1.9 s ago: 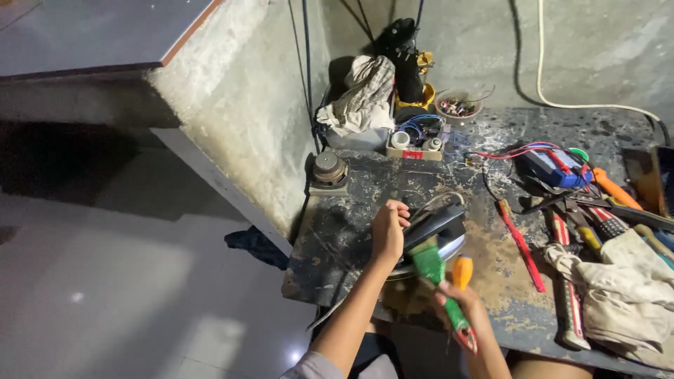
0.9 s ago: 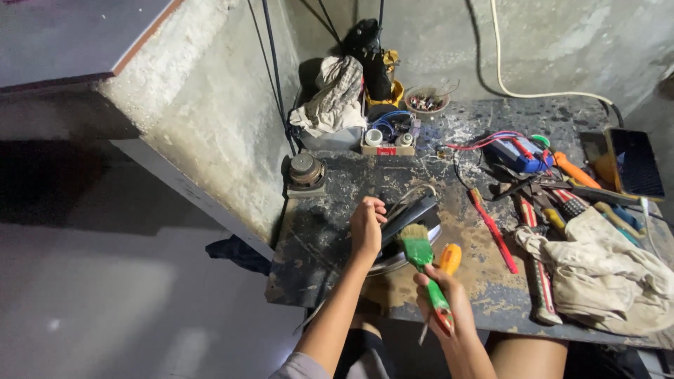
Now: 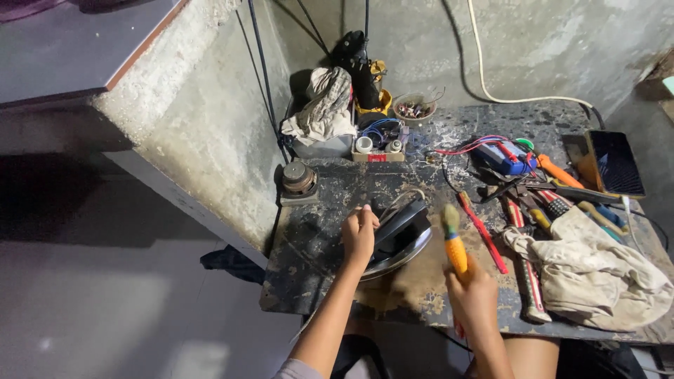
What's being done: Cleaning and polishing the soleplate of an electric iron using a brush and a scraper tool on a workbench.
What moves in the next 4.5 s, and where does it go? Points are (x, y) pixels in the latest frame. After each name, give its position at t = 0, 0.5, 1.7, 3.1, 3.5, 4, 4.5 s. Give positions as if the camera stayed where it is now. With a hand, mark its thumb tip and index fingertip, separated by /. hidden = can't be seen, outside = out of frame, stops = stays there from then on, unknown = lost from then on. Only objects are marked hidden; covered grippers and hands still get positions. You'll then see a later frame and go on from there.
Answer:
green paintbrush with red handle tip: (451, 226) (399, 247) (420, 247) (468, 297) (461, 277) (450, 237) (482, 223)
orange-handled screwdriver: (458, 259) (423, 269) (438, 259) (500, 278) (519, 283) (512, 258) (471, 281)
left hand: (366, 208)/(376, 228) (354, 205)/(370, 205) (350, 207)/(368, 206) (438, 269)/(442, 264) (446, 286)/(435, 247) (407, 252)/(407, 245) (427, 293)/(437, 297)
right hand: (450, 274)/(454, 259) (415, 286)/(420, 286) (421, 272)/(428, 274) (480, 283)/(478, 294) (473, 289)/(476, 276) (482, 246)/(482, 252) (501, 256)/(504, 234)

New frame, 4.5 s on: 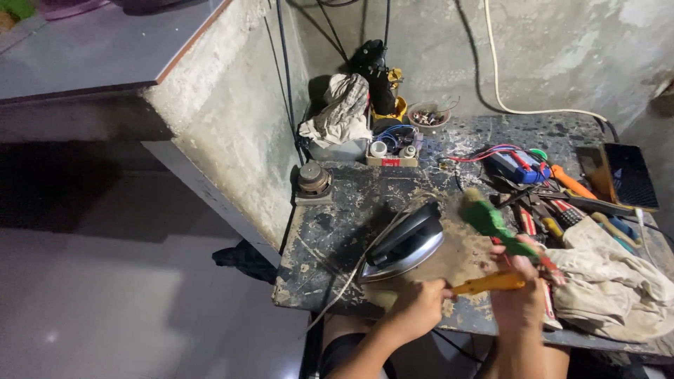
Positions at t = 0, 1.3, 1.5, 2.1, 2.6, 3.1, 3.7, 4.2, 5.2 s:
green paintbrush with red handle tip: (497, 227) (472, 245) (477, 243) (476, 262) (481, 249) (450, 241) (469, 253) (470, 259) (419, 274)
orange-handled screwdriver: (484, 284) (353, 193) (367, 192) (376, 196) (370, 192) (348, 207) (366, 231) (356, 239) (365, 237)
black and chrome electric iron: (404, 242) (408, 246) (410, 242) (410, 243) (409, 246) (400, 254) (409, 249) (410, 256) (407, 235)
left hand: (439, 295)/(449, 300) (361, 214)/(386, 227) (369, 215)/(384, 212) (376, 220)/(378, 217) (375, 208)/(372, 195) (360, 208)/(360, 208) (377, 223)/(373, 218) (366, 228)/(363, 227) (376, 230)/(380, 226)
right hand: (516, 260)/(519, 239) (500, 255)/(502, 263) (500, 254)/(498, 260) (491, 265)/(491, 273) (500, 260)/(496, 264) (470, 274)/(462, 256) (490, 262)/(487, 266) (486, 267)/(485, 265) (429, 287)/(430, 284)

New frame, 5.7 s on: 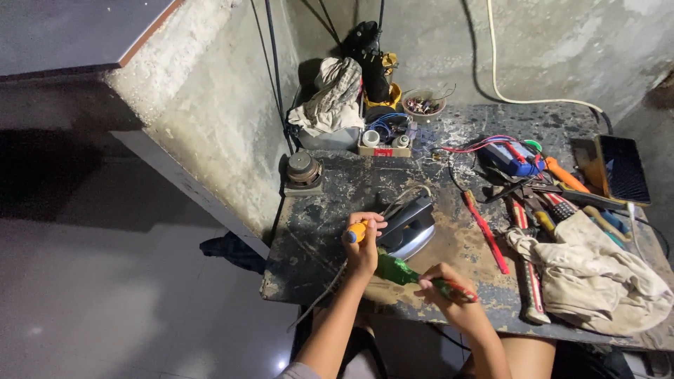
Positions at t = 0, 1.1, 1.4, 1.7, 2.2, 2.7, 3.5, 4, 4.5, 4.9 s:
green paintbrush with red handle tip: (409, 276) (466, 252) (378, 312) (469, 256) (392, 295) (389, 298) (442, 196) (389, 225) (412, 193) (442, 177)
orange-handled screwdriver: (359, 232) (358, 227) (359, 226) (359, 223) (361, 221) (356, 213) (340, 247) (328, 251) (334, 249) (337, 253)
black and chrome electric iron: (403, 230) (400, 234) (405, 234) (402, 234) (418, 238) (423, 236) (408, 236) stops
left hand: (372, 222)/(375, 219) (371, 216)/(375, 216) (371, 215)/(376, 216) (371, 213)/(373, 215) (376, 214)/(379, 215) (365, 204)/(371, 208) (356, 236)/(352, 222) (343, 237)/(342, 226) (346, 238)/(344, 228) (350, 242)/(351, 230)
right hand: (422, 286)/(423, 286) (462, 276)/(456, 279) (379, 325)/(375, 323) (465, 280)/(463, 277) (392, 310)/(395, 321) (388, 320)/(390, 322) (446, 185)/(449, 184) (400, 212)/(399, 206) (415, 183)/(418, 181) (442, 173)/(444, 166)

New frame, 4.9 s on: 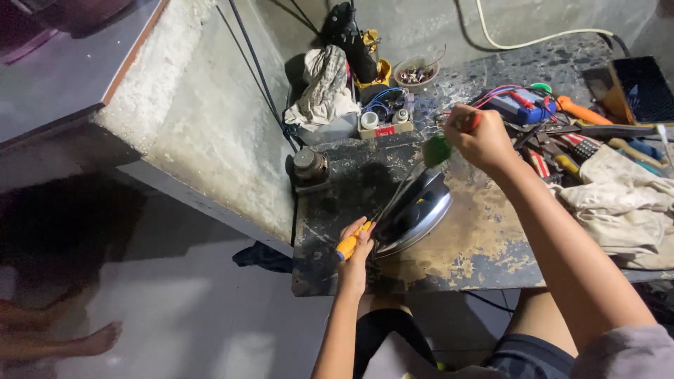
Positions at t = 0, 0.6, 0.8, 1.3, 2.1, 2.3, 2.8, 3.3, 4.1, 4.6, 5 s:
green paintbrush with red handle tip: (442, 145) (419, 217) (402, 257) (421, 231) (394, 293) (394, 272) (388, 280) (482, 214) (493, 249) (510, 254) (512, 259)
orange-handled screwdriver: (353, 242) (351, 240) (350, 243) (351, 241) (348, 240) (336, 237) (358, 199) (412, 182) (408, 184) (407, 194) (399, 210)
black and chrome electric iron: (413, 212) (413, 212) (413, 212) (413, 212) (413, 212) (413, 212) (413, 212) (416, 212) (428, 219) (440, 215) (440, 217)
left hand: (363, 229)/(363, 217) (359, 229)/(361, 218) (359, 231)/(360, 219) (360, 229)/(360, 218) (361, 230)/(362, 222) (346, 226)/(352, 220) (364, 189)/(377, 181) (410, 164)/(429, 167) (411, 169)/(432, 184) (400, 184)/(420, 180) (392, 197)/(411, 181)
right hand: (441, 141)/(442, 134) (429, 252)/(415, 239) (409, 277)/(423, 282) (428, 266)/(429, 271) (401, 313)/(393, 313) (401, 293)/(409, 300) (397, 300)/(396, 303) (481, 234)/(477, 239) (510, 261)/(505, 258) (521, 261)/(517, 258) (535, 260)/(532, 262)

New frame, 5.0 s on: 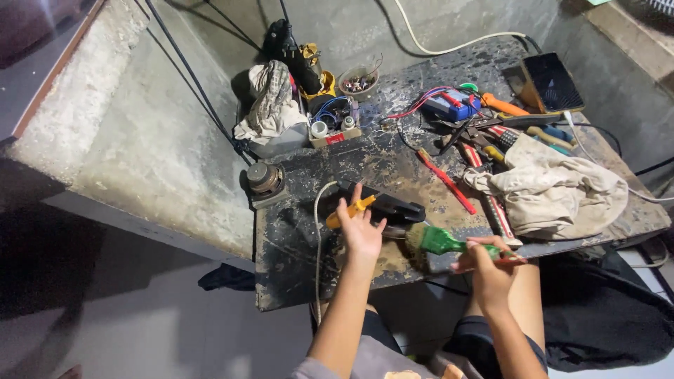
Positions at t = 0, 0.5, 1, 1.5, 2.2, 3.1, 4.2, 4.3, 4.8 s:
green paintbrush with red handle tip: (453, 244) (472, 243) (438, 254) (410, 259) (385, 271) (379, 264) (444, 229) (440, 234) (370, 255)
orange-handled screwdriver: (350, 212) (375, 172) (379, 166) (367, 167) (353, 176) (357, 174) (353, 174) stops
left hand: (341, 200)/(358, 183) (381, 163)/(397, 165) (387, 161)/(385, 183) (375, 166)/(375, 181) (363, 180)/(363, 193) (365, 176)/(363, 190) (361, 169)/(370, 187) (361, 169)/(370, 185) (356, 168)/(369, 179)
right hand: (472, 243)/(469, 244) (487, 243)/(482, 244) (447, 262)/(445, 260) (421, 279)/(416, 279) (398, 288)/(387, 292) (386, 280)/(382, 280) (449, 249)/(442, 246) (440, 255)/(435, 252) (385, 273)/(376, 274)

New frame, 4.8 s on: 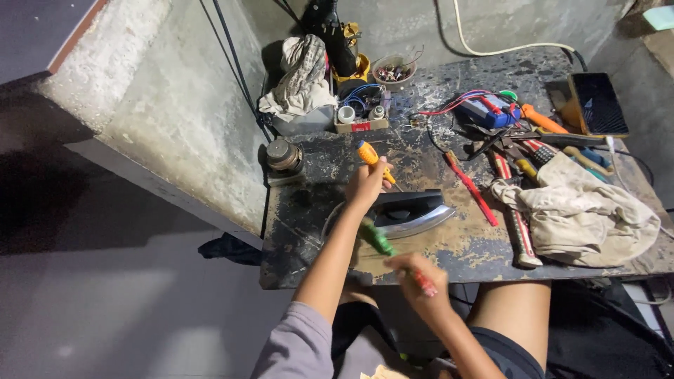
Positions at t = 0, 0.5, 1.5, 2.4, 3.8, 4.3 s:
green paintbrush with red handle tip: (386, 248) (411, 243) (391, 259) (374, 251) (392, 254) (396, 242)
orange-handled screwdriver: (375, 163) (373, 161) (361, 162) stops
left hand: (383, 158)/(393, 171) (379, 157)/(389, 163) (363, 151)/(379, 155) (359, 151)/(375, 156) stops
right hand: (400, 268)/(390, 268) (431, 248)/(429, 250) (403, 264)/(401, 264) (385, 257)/(385, 260) (405, 257)/(404, 262) (412, 251)/(409, 251)

